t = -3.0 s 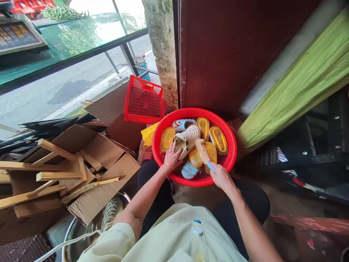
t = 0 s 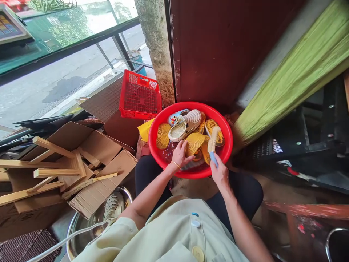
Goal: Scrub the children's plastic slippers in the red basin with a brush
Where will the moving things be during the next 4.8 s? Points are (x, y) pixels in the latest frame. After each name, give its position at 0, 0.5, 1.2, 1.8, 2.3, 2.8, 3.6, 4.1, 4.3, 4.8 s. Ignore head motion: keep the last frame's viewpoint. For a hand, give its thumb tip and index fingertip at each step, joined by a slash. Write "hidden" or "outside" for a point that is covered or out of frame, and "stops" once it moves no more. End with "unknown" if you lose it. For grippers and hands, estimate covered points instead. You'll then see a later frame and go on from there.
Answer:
scrub brush with blue handle: (213, 145) (200, 140) (200, 138) (211, 146) (208, 143) (208, 152) (192, 154) (197, 152) (200, 150) (210, 151)
yellow slide with teal trim: (195, 143) (192, 147) (190, 148) (193, 148) (194, 149) (197, 151) (194, 151) (185, 140) (183, 135) (180, 118)
left hand: (196, 159)/(189, 142) (194, 157)/(190, 155) (189, 154)/(188, 153) (188, 160)/(189, 154) (191, 162)/(192, 158) (199, 155)/(198, 152) (194, 159)/(190, 162) (181, 134)/(186, 136) unknown
right hand: (213, 162)/(213, 154) (207, 152)/(203, 145) (207, 150)/(205, 144) (216, 166)/(213, 156) (214, 159)/(211, 151) (215, 168)/(211, 159) (208, 173)/(201, 162) (207, 170)/(202, 160) (209, 170)/(204, 160) (215, 169)/(211, 160)

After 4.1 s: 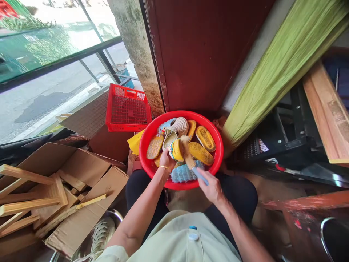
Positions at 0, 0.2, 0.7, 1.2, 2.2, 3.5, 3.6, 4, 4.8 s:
scrub brush with blue handle: (190, 160) (193, 157) (202, 157) (212, 156) (202, 148) (184, 169) (183, 169) (193, 157) (193, 153)
yellow slide with teal trim: (177, 149) (175, 144) (171, 127) (157, 146) stops
yellow slipper with green dinosaur: (201, 154) (201, 154) (201, 154) (201, 154) (182, 143) hidden hidden (178, 163) (181, 152)
right hand: (201, 177)/(196, 167) (204, 177)/(198, 167) (209, 175)/(205, 166) (217, 171)/(216, 166) (205, 170)/(206, 158) (196, 185)/(190, 177) (194, 185)/(188, 178) (200, 173)/(195, 165) (197, 167)/(195, 160)

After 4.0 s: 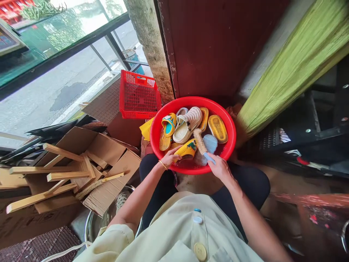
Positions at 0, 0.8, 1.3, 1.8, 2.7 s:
scrub brush with blue handle: (202, 146) (203, 141) (201, 134) (194, 147) (188, 150)
yellow slipper with green dinosaur: (187, 150) (191, 139) (187, 138) (176, 128) hidden
left hand: (181, 158)/(185, 146) (189, 146)/(187, 138) (187, 146)/(188, 140) (175, 132)/(178, 129) unknown
right hand: (209, 161)/(204, 154) (206, 155)/(205, 149) (205, 152)/(203, 143) (205, 169)/(201, 158) (197, 160)/(190, 152)

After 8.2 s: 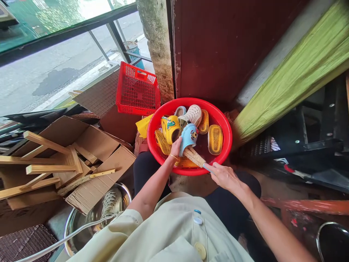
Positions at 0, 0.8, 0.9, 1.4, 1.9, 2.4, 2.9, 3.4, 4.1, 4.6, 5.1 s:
scrub brush with blue handle: (197, 159) (225, 145) (226, 144) (227, 144) (213, 144) (203, 142) (210, 141) (207, 146) (198, 148) (201, 136) (192, 150)
light blue cartoon slipper: (189, 138) (181, 124) stops
yellow slide with white and black trim: (215, 139) (215, 139) (215, 139) (208, 139) (199, 139) (192, 145) (193, 145) (190, 147) (185, 140) (181, 140) (177, 140)
left hand: (183, 137)/(184, 136) (176, 122)/(176, 122) (175, 123)/(172, 120) unknown
right hand: (213, 173)/(204, 166) (228, 163)/(227, 155) (228, 162)/(227, 154) (230, 159)/(228, 151) (212, 167)/(211, 157) (207, 160)/(204, 151) (211, 158)/(210, 149) (211, 165)/(208, 156) (201, 168)/(199, 158) (206, 151)/(205, 144) (199, 169)/(196, 160)

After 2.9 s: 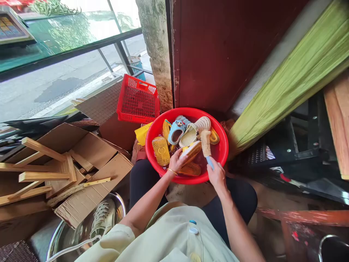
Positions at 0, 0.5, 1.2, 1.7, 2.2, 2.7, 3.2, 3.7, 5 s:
scrub brush with blue handle: (207, 148) (204, 153) (195, 156) (198, 144) (189, 157) (191, 160) (185, 158) (208, 166) (204, 162)
yellow slide with white and black trim: (190, 152) (187, 155) (183, 148) (179, 148) (176, 148) (174, 147) (180, 149) (183, 133) (184, 132)
yellow slipper with green dinosaur: (190, 169) (190, 169) (190, 169) (190, 169) (190, 169) (190, 169) (190, 169) (190, 169) (187, 155)
left hand: (188, 156)/(184, 149) (187, 164)/(177, 148) (174, 149)/(179, 150) unknown
right hand: (208, 165)/(207, 157) (208, 173)/(206, 164) (198, 176)/(197, 166) (203, 159)/(202, 152) (196, 176)/(194, 168) (200, 177)/(195, 169) (190, 170)/(185, 164) (218, 185)/(215, 177) (208, 179)/(206, 172)

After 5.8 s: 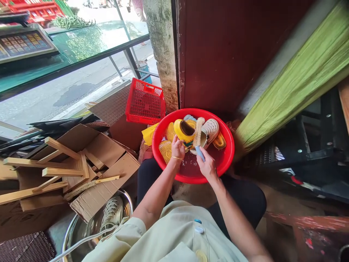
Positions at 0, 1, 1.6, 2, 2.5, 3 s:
scrub brush with blue handle: (198, 138) (196, 165) (198, 160) (202, 153) (202, 154) (195, 173)
yellow slipper with green dinosaur: (185, 132) (190, 151) (186, 151) (189, 150) (189, 152) (188, 147)
left hand: (184, 140)/(182, 134) (182, 149)/(189, 151) (182, 149)/(190, 151) (189, 153)/(189, 147) (190, 152)/(191, 149) (184, 148)/(189, 149)
right hand: (198, 156)/(198, 147) (200, 186)/(197, 174) (202, 179)/(201, 168) (207, 168)/(203, 160) (209, 171)/(206, 162) (205, 198)/(199, 187)

